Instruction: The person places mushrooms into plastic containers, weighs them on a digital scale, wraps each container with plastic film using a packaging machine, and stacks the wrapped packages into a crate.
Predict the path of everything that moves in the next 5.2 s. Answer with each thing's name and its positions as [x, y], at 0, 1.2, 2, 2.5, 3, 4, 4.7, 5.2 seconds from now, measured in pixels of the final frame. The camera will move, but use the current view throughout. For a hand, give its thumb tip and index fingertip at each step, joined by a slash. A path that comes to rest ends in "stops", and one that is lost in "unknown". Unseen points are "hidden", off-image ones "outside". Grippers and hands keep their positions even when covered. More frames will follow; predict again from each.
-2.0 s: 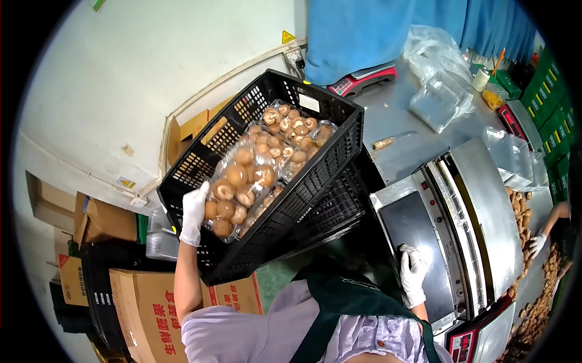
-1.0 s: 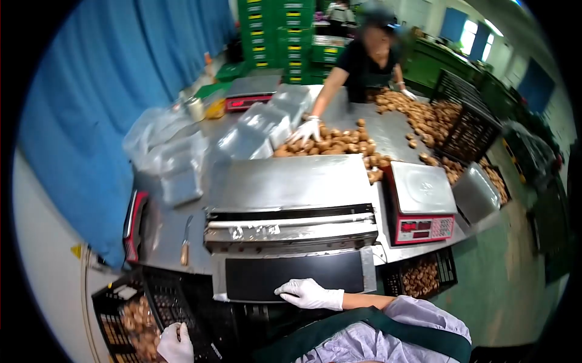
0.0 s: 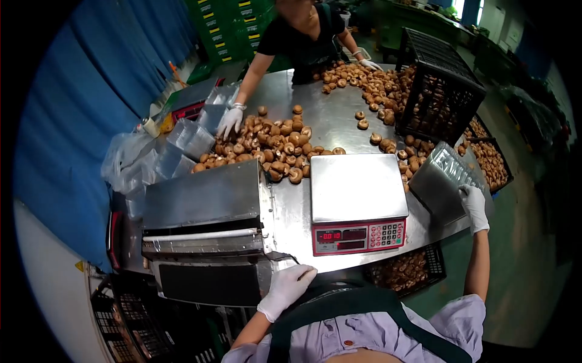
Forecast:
clear plastic tray of mushrooms: [452, 172] [356, 199] [349, 195] stops
left hand: [313, 273]/[312, 271] [279, 203]/[285, 202] [263, 167]/[275, 164] [268, 160]/[284, 157] [267, 139]/[279, 141] [343, 193]/[330, 171] [292, 193]/[289, 185] [307, 186]/[301, 177]
right hand: [459, 192]/[461, 188] [372, 208]/[368, 199] [297, 117]/[292, 122] [279, 139]/[275, 137] [291, 122]/[286, 121] [370, 182]/[374, 165] [373, 174]/[375, 160] [331, 176]/[326, 163]

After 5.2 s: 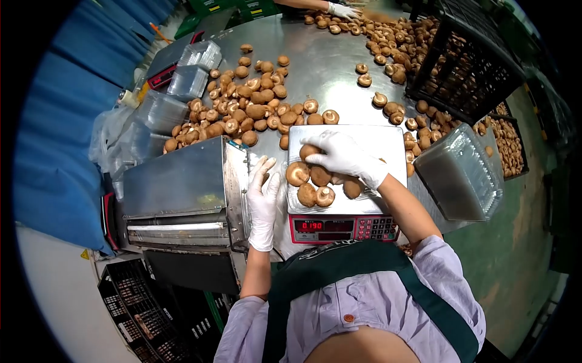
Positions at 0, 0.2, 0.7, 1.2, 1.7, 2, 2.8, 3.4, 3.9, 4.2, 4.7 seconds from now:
clear plastic tray of mushrooms: [336, 177] [336, 177] [336, 177] [336, 177] [332, 182] [293, 186] [167, 187] [156, 195] stops
brown mushroom: [310, 152] [300, 148] [263, 166] [272, 159] [272, 159] hidden hidden hidden hidden hidden hidden
sheet of clear plastic film: hidden hidden hidden hidden hidden hidden [180, 228] [177, 233] [142, 172] [178, 180] [178, 186]
left hand: [277, 175]/[272, 162] [278, 172]/[279, 152] [271, 167]/[258, 157] [280, 183]/[267, 168] [279, 191]/[272, 168] [237, 189]/[229, 163] [143, 190]/[142, 177] [138, 239]/[139, 238] [106, 172]/[104, 160] [145, 172]/[148, 161] [139, 187]/[148, 191]
right hand: [310, 161]/[305, 141] [305, 165]/[296, 136] [399, 158]/[400, 144] [396, 159]/[397, 155] [387, 175]/[386, 176] [359, 183]/[358, 186] [202, 187]/[208, 187] [213, 250]/[206, 242] [152, 162]/[146, 146] [188, 169]/[194, 165] [195, 178]/[205, 176]

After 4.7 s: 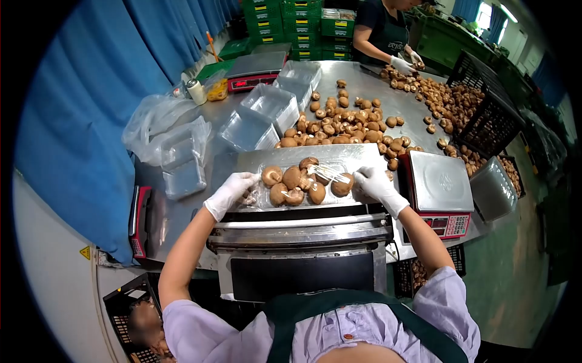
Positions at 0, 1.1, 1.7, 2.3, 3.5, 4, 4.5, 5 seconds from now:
clear plastic tray of mushrooms: [305, 184] [317, 300] [336, 316] [321, 319] [144, 306] [146, 307] hidden hidden
sheet of clear plastic film: [305, 184] [317, 295] [338, 306] [326, 308] [146, 305] [147, 306] hidden hidden
left hand: [258, 173]/[258, 183] [260, 297]/[260, 300] [315, 295]/[321, 292] [270, 298]/[280, 289] [144, 324]/[148, 317] [146, 323]/[148, 319] [110, 274]/[107, 268] [341, 225]/[346, 218]
right hand: [355, 172]/[356, 174] [381, 280]/[383, 281] [369, 275]/[359, 272] [329, 304]/[317, 303] [297, 280]/[291, 282] [297, 280]/[292, 281] [313, 276]/[308, 268] [488, 193]/[493, 183]

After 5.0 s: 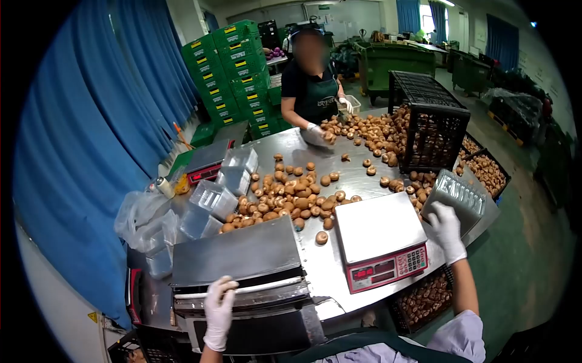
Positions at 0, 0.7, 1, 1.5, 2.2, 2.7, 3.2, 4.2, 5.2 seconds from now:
clear plastic tray of mushrooms: hidden [454, 189] [442, 178] [382, 237] [375, 240] stops
left hand: [231, 292]/[235, 287] [347, 285]/[349, 280] [327, 271]/[329, 267] [312, 249]/[318, 250] [297, 213]/[309, 205] [296, 206]/[309, 198] [301, 187]/[311, 185] [375, 239]/[365, 219] [360, 239]/[345, 229]
right hand: [429, 218]/[433, 205] [467, 204]/[467, 203] [463, 191]/[461, 189] [385, 211]/[378, 200] [316, 168]/[309, 174] [309, 190]/[306, 189] [319, 176]/[315, 173] [392, 222]/[388, 211] [413, 222]/[411, 212]

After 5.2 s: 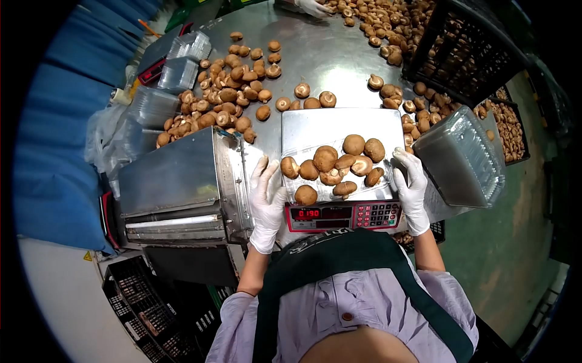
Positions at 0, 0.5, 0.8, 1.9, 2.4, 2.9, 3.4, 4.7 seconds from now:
clear plastic tray of mushrooms: [336, 170] [336, 170] [336, 170] [336, 170] [336, 170] [337, 168] [336, 166] [219, 182]
brown mushroom: [326, 158] [326, 158] [329, 159] [263, 144] [266, 140] [266, 140] [266, 140] hidden
left hand: [291, 187]/[277, 162] [326, 175]/[312, 145] [327, 175]/[315, 144] [260, 151]/[256, 143] [286, 180]/[281, 160] [292, 183]/[289, 169] [263, 182]/[260, 171] [189, 188]/[190, 182]
right hand: [394, 171]/[396, 155] [361, 169]/[370, 145] [361, 170]/[371, 145] [409, 162]/[413, 150] [395, 167]/[397, 158] [387, 167]/[387, 164] [430, 211]/[441, 202] [295, 170]/[303, 176]

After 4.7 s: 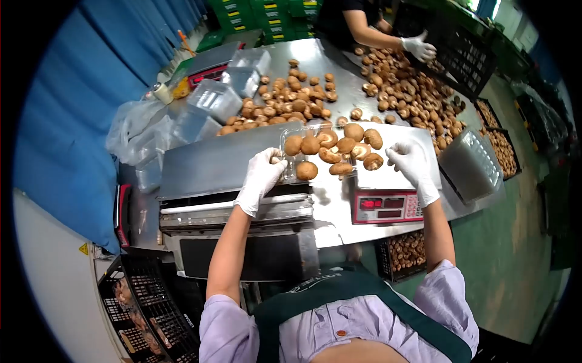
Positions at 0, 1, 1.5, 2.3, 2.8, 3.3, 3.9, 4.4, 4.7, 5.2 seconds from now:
clear plastic tray of mushrooms: [333, 151] [201, 171] [201, 171] [201, 171] [201, 171] [204, 171] [221, 259] [226, 278] [260, 280] [267, 302]
sheet of clear plastic film: hidden [216, 215] [216, 215] [188, 229] [229, 161] [229, 168] [232, 254] [241, 275] [267, 278] [276, 295]
left hand: [284, 162]/[283, 159] [201, 178]/[202, 165] [196, 182]/[198, 172] [144, 232]/[145, 231] [197, 150]/[197, 134] [188, 160]/[197, 167] [196, 255]/[199, 259] [192, 269]/[193, 275] [229, 284]/[236, 283] [265, 299]/[282, 302]
right hand: [386, 150]/[387, 158] [272, 171]/[281, 168] [270, 175]/[280, 171] [280, 237]/[277, 238] [263, 138]/[263, 127] [275, 147]/[281, 149] [282, 257]/[284, 257] [312, 251]/[317, 261] [299, 283]/[301, 278] [299, 270]/[295, 270]

